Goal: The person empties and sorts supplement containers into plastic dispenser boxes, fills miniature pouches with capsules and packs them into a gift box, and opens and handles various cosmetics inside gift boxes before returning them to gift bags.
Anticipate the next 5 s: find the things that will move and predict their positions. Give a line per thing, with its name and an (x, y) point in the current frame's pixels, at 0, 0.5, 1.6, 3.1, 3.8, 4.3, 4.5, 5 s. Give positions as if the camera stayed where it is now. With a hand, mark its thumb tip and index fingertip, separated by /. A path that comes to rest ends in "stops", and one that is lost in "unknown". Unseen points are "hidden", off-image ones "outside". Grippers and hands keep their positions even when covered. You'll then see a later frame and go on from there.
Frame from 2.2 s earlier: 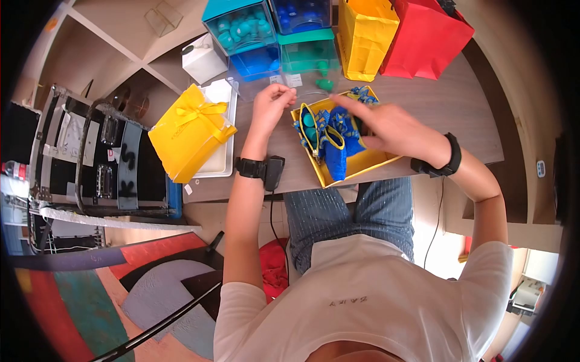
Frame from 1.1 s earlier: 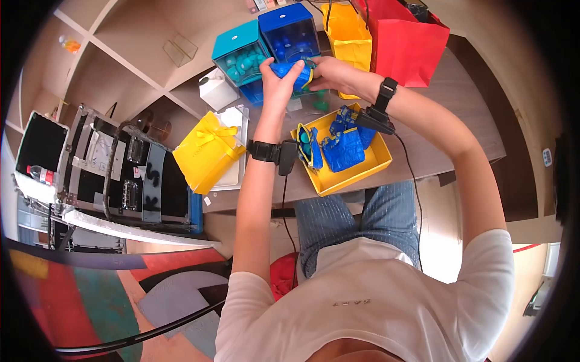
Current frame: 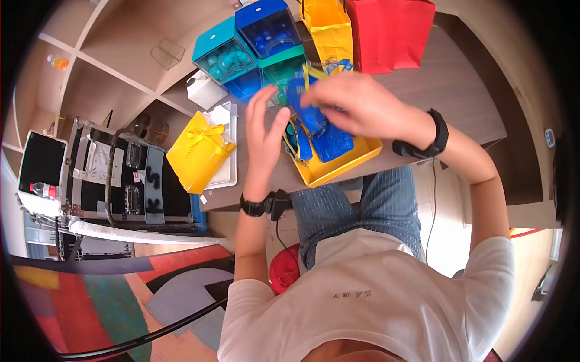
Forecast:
mini blue pouch with yellow zipper: (306, 101) (317, 142) (321, 153) stops
mini blue pouch with yellow zipper: (298, 141) (297, 138) (293, 116) (310, 51) (313, 59) (319, 63) (322, 72) (316, 70)
left hand: (284, 110)/(272, 90) (286, 136)/(279, 128) (282, 130)/(277, 119) (299, 53)/(288, 45) (300, 56)/(289, 43) (300, 55)/(295, 40) (308, 58)/(307, 49) (300, 49)/(298, 49)
right hand: (325, 110)/(310, 94) (326, 162)/(314, 154) (350, 114)/(344, 94) (308, 23)/outside (303, 41)/(296, 32) (312, 24)/(312, 17) (307, 21)/(303, 23) (310, 11)/(305, 24)

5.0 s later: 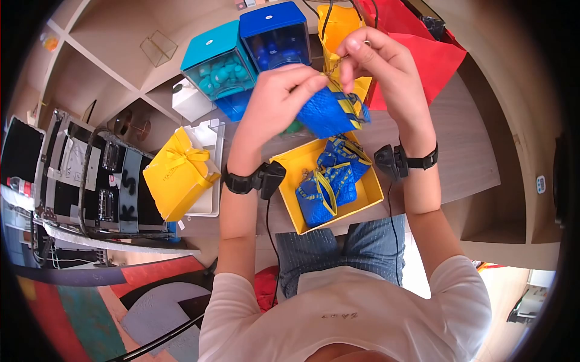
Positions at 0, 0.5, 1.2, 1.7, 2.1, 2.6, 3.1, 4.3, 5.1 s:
mini blue pouch with yellow zipper: (330, 110) (263, 67) (309, 80) (381, 108) (353, 98) (355, 107) (327, 112) (304, 61) (308, 83)
left hand: (318, 83)/(314, 81) (219, 43)/(236, 41) (267, 60)/(276, 61) (314, 112)/(310, 109) (312, 98)/(311, 88) (319, 96)/(320, 77) (321, 114)/(319, 91) (291, 56)/(285, 44) (289, 99)/(294, 74)
right hand: (352, 43)/(337, 57) (354, 38)/(338, 48) (382, 30)/(368, 30) (378, 31)/(376, 16) (387, 32)/(384, 20) (355, 50)/(350, 37) (348, 49)/(345, 36) (327, 77)/(325, 25) (334, 98)/(317, 53)

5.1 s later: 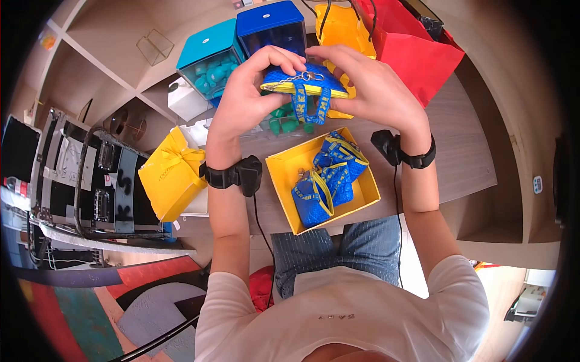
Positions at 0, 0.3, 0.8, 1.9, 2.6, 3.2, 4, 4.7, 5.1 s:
mini blue pouch with yellow zipper: (304, 83) (304, 84) (302, 91) (309, 94) (301, 88) (309, 94) (308, 99) (303, 95) (296, 87)
left hand: (286, 99)/(291, 74) (287, 99)/(292, 75) (298, 101)/(302, 77) (307, 99)/(304, 71) (303, 92)/(297, 64) (308, 97)/(303, 66) (309, 103)/(306, 69) (310, 90)/(306, 64) (302, 75)/(296, 55)
right hand: (331, 98)/(314, 53) (333, 98)/(315, 55) (333, 93)/(312, 61) (327, 77)/(320, 65) (332, 80)/(320, 64) (341, 76)/(338, 73) (327, 83)/(326, 73) (333, 68)/(323, 56) (329, 70)/(330, 63)

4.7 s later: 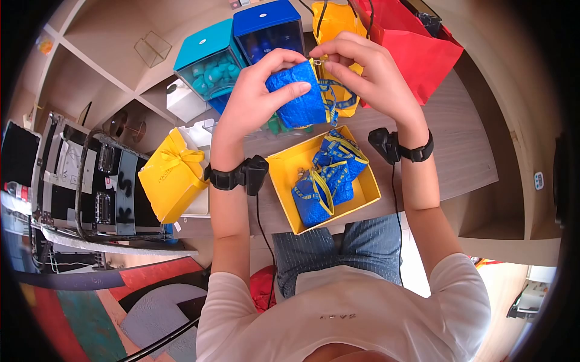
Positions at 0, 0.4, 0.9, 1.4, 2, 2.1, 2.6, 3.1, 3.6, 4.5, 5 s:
mini blue pouch with yellow zipper: (300, 94) (293, 86) (257, 68) (280, 71) (284, 86) (284, 88) (296, 62) (288, 56) (266, 54) (306, 140) (291, 171)
handful of teal capsules: hidden hidden hidden hidden hidden hidden hidden (315, 88) (306, 86) (317, 69) (312, 75)
left hand: (307, 89)/(303, 63) (299, 74)/(293, 53) (235, 47)/(229, 34) (270, 53)/(264, 32) (260, 44)/(259, 34) (259, 43)/(261, 33) (331, 97)/(272, 19) (316, 73)/(260, 19) (231, 43)/(248, 24) (318, 172)/(332, 121) (314, 150)/(318, 121)
right hand: (330, 66)/(320, 54) (326, 68)/(327, 61) (317, 85)/(321, 80) (321, 64)/(307, 55) (312, 57)/(294, 59) (309, 58)/(286, 61) (326, 50)/(298, 52) (320, 52)/(291, 53) (302, 64)/(291, 65) (318, 45)/(305, 56) (307, 52)/(301, 62)

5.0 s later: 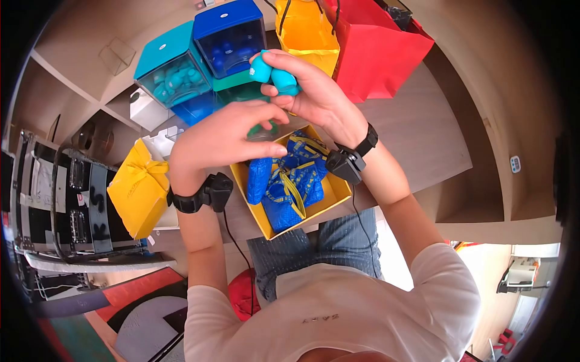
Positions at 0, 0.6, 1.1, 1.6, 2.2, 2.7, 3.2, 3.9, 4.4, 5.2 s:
handful of teal capsules: (274, 76) (271, 77) (270, 75) (275, 73) (272, 75) (274, 73) (271, 82) (267, 86) (264, 89) (136, 74)
clear drawer of teal capsules: (177, 81) (177, 81) (177, 81) (177, 81) (177, 81) (177, 81) (173, 80) (180, 81) (175, 83) (167, 107)
left hand: (279, 155)/(282, 123) (147, 119)/(158, 52) (79, 282)/(57, 118) (111, 268)/(71, 158) (111, 264)/(61, 196) (210, 92)/(204, 71) (194, 98)/(187, 88) (177, 88)/(169, 85) (165, 82)/(152, 74) (154, 102)/(128, 94)
right hand: (268, 52)/(263, 62) (264, 56)/(254, 65) (267, 57)/(258, 63) (270, 61)/(258, 63) (269, 54)/(255, 61) (270, 50)/(258, 56) (262, 68)/(256, 66) unknown

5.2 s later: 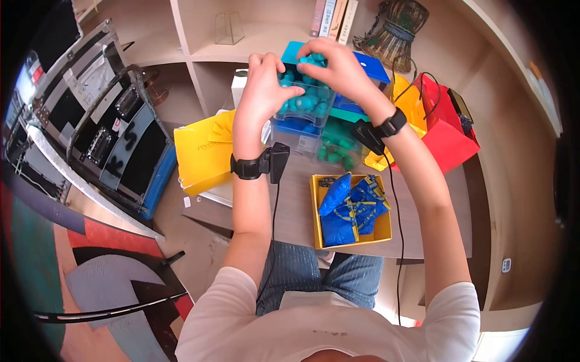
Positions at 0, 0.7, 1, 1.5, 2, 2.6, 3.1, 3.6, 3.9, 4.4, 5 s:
mini blue pouch with yellow zipper: (335, 194) (335, 194) (335, 194) (335, 194) (334, 188) (333, 181) (348, 200) hidden hidden hidden hidden
mini blue pouch with yellow zipper: (371, 193) (371, 193) (371, 193) (371, 193) (371, 193) (361, 204) (397, 188) (368, 157) (368, 174) (364, 181) (368, 180)
clear drawer of teal capsules: (304, 101) (305, 91) (314, 88) stops
left hand: (299, 91)/(282, 69) (299, 86)/(288, 54) (308, 86)/(309, 56) (317, 81)/(314, 59) (362, 217)/(370, 207) (341, 224)/(343, 213) (370, 209)/(374, 188) (394, 174)/(364, 130) (394, 185)/(380, 141) (399, 182)/(394, 152) (394, 184)/(392, 154)
right hand: (305, 66)/(303, 55) (335, 115)/(334, 103) (362, 226)/(356, 196) (348, 236)/(351, 208) (381, 221)/(388, 212) (371, 232)/(373, 222) (412, 198)/(415, 188) (405, 167)/(407, 152) (403, 171)/(390, 154) (393, 180)/(383, 159) (394, 180)/(388, 168)

